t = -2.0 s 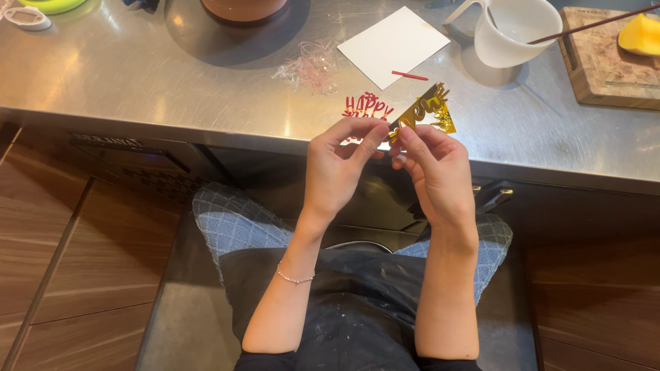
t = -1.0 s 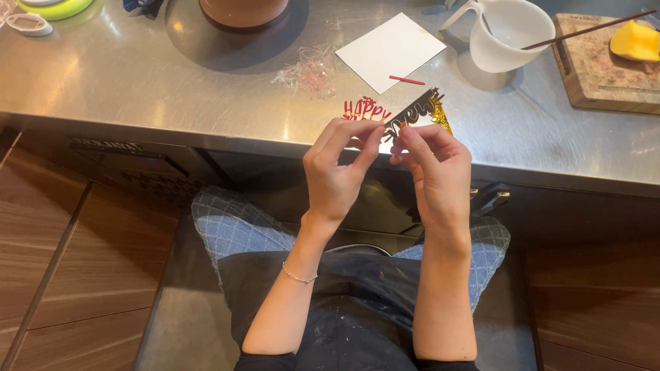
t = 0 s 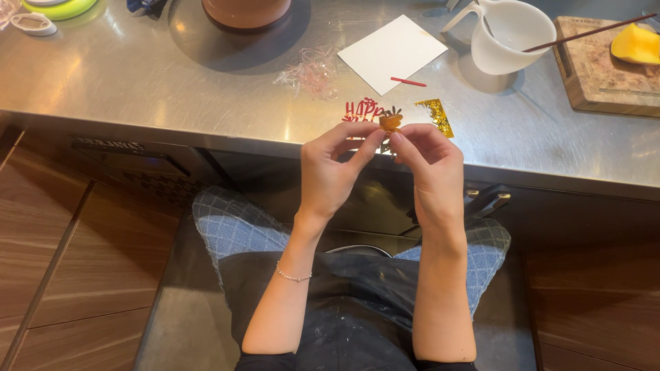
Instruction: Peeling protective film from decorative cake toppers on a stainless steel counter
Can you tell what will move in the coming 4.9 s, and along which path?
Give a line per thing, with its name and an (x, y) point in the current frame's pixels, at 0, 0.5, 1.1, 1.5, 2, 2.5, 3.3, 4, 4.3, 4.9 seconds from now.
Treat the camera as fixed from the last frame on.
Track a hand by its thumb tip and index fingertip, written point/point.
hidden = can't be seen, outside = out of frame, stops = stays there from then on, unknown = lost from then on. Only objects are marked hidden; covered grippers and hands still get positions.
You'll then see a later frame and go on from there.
gold "new" lettering cutout: (392, 126) (393, 128) (387, 131) (397, 131) (412, 125) (411, 138) (375, 144) (344, 143) (345, 145) (356, 145)
narrow gold offcut strip: (386, 124) (387, 124) (381, 128) (369, 126) (241, 79) (239, 88) stops
left hand: (383, 136)/(381, 128) (383, 132)/(383, 132) (379, 132)/(375, 135) (368, 120)/(366, 120) (231, 61)/(226, 71) (407, 171)/(384, 134) (394, 164)/(352, 114) (369, 145)/(359, 139) (373, 149)/(360, 141) (383, 156)/(373, 148)
right hand: (391, 135)/(397, 132) (390, 133)/(400, 129) (381, 139)/(392, 138) (391, 133)/(397, 133) (422, 123)/(422, 117) (406, 149)/(403, 158) (413, 143)/(407, 145) (376, 158)/(374, 153) (376, 156)/(376, 154) (379, 163)/(381, 162)

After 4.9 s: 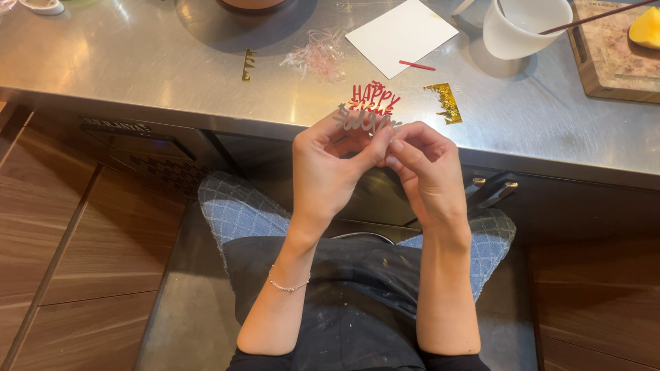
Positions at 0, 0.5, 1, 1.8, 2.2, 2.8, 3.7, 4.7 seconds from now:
gold "new" lettering cutout: (366, 121) (361, 122) (355, 120) (352, 112) (356, 121) (368, 114) (361, 107) (374, 114)
left hand: (394, 131)/(384, 123) (389, 136)/(379, 127) (384, 130)/(373, 120) (382, 120)/(372, 114) (389, 124)/(365, 98) (381, 127)/(387, 126) (376, 121)/(383, 123) (381, 116)/(372, 96)
right hand: (389, 140)/(390, 140) (382, 142)/(381, 145) (382, 140)/(380, 141) (386, 133)/(382, 135) (392, 128)/(390, 130) (396, 132)/(399, 135) (392, 127)/(392, 124) (391, 123)/(398, 122)

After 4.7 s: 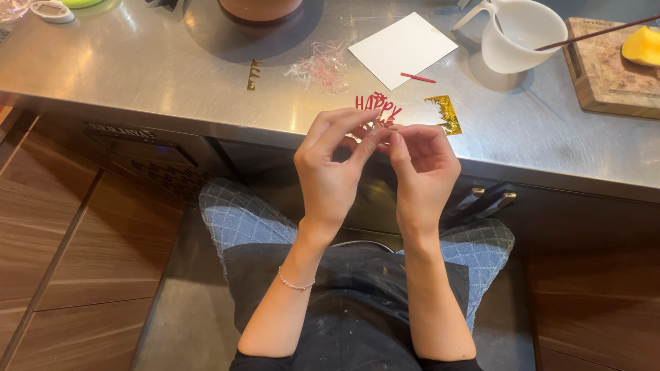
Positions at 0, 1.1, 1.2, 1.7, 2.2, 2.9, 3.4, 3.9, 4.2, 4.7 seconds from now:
gold "new" lettering cutout: (375, 126) (390, 114) (390, 114) (385, 121) (388, 113) (378, 112) (384, 122) (398, 118) (413, 109) (384, 117)
white protective backing film: hidden hidden hidden hidden (381, 121) (381, 127) (351, 123) (268, 64) (263, 60) (257, 48)
left hand: (383, 128)/(374, 109) (386, 130)/(393, 122) (388, 129)/(392, 121) (356, 123)/(360, 116) (383, 129)/(357, 104) (379, 123)/(382, 117) (350, 114)/(348, 113) (276, 59)/(275, 62) (259, 55)/(250, 60) (405, 132)/(391, 100)
right hand: (392, 135)/(398, 134) (414, 127)/(423, 114) (417, 126)/(421, 113) (410, 128)/(417, 115) (413, 130)/(410, 116) (381, 135)/(411, 128) (393, 131)/(407, 120) (404, 126)/(405, 113) (419, 118)/(417, 106) (394, 135)/(388, 124)

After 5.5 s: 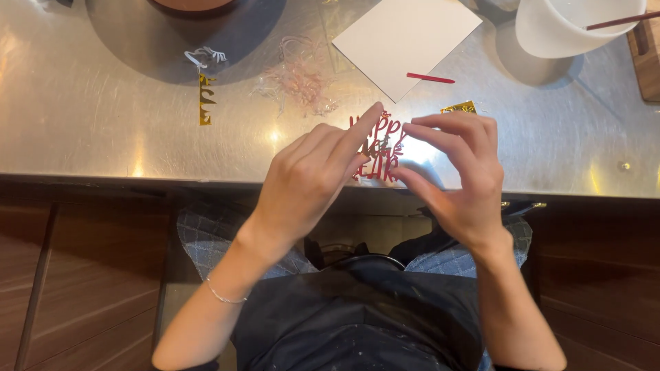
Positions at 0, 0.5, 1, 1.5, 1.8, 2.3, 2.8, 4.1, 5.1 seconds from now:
gold "new" lettering cutout: (379, 149) (388, 145) (398, 141) (382, 143) stops
left hand: (364, 154)/(375, 108) (377, 139)/(397, 102) (366, 182)/(363, 99) (365, 156)/(360, 130) (358, 146)/(357, 129) (356, 148)/(353, 129) (355, 148)/(358, 138) (354, 153)/(358, 143) (354, 150)/(359, 146)
right hand: (391, 164)/(410, 129) (389, 147)/(402, 127) (418, 148)/(427, 130) (405, 151)/(414, 133) (403, 152)/(413, 133) (402, 153)/(409, 134) stops

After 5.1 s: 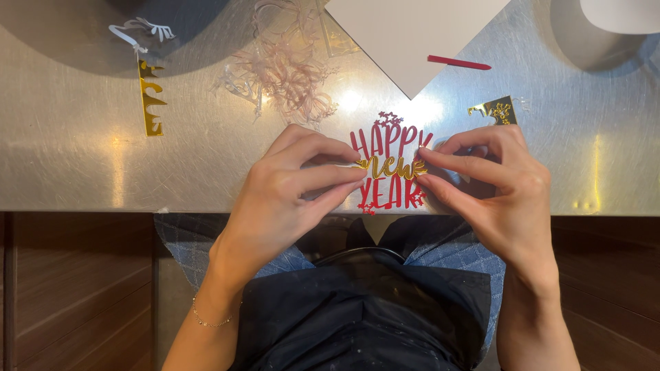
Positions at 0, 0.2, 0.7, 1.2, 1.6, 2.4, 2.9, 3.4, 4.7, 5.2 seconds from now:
left hand: (358, 182)/(365, 178) (359, 183)/(366, 177) (359, 183)/(368, 177) (360, 186)/(365, 177) (360, 187)/(365, 178) (363, 185)/(359, 170) (355, 185)/(361, 182) (399, 183)/(409, 167) (400, 187)/(414, 173) (402, 183)/(411, 175)

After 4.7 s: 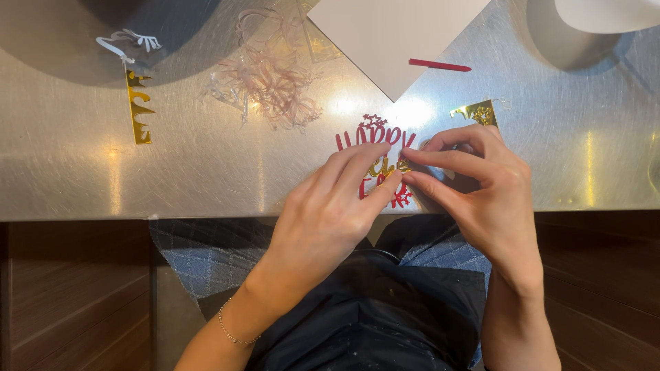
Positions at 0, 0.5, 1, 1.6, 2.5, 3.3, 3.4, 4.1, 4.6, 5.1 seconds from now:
red Happy New Year cake topper: (376, 163) (376, 163) (376, 163) (376, 163) (376, 163) (376, 163) (376, 163) (360, 183) (403, 225) (411, 133)
gold "new" lettering cutout: (382, 167) (379, 166) (378, 166) (374, 165) (374, 165) (374, 165) (374, 165) (360, 186) (401, 234) (406, 139)
left hand: (384, 188)/(397, 174) (385, 184)/(393, 176) (383, 184)/(393, 178) (384, 183)/(399, 171) (419, 231)/(397, 176) (373, 224)/(358, 187) (376, 228)/(357, 187) (330, 253)/(336, 271) (377, 308)/(358, 274) (384, 204)/(361, 157)
right hand: (404, 175)/(406, 152) (403, 175)/(405, 154) (406, 176)/(415, 150) (421, 166)/(414, 164) (414, 176)/(407, 166) (401, 220)/(396, 183) (391, 220)/(388, 183) (378, 231)/(377, 227) (458, 300)/(461, 263) (440, 173)/(442, 159)

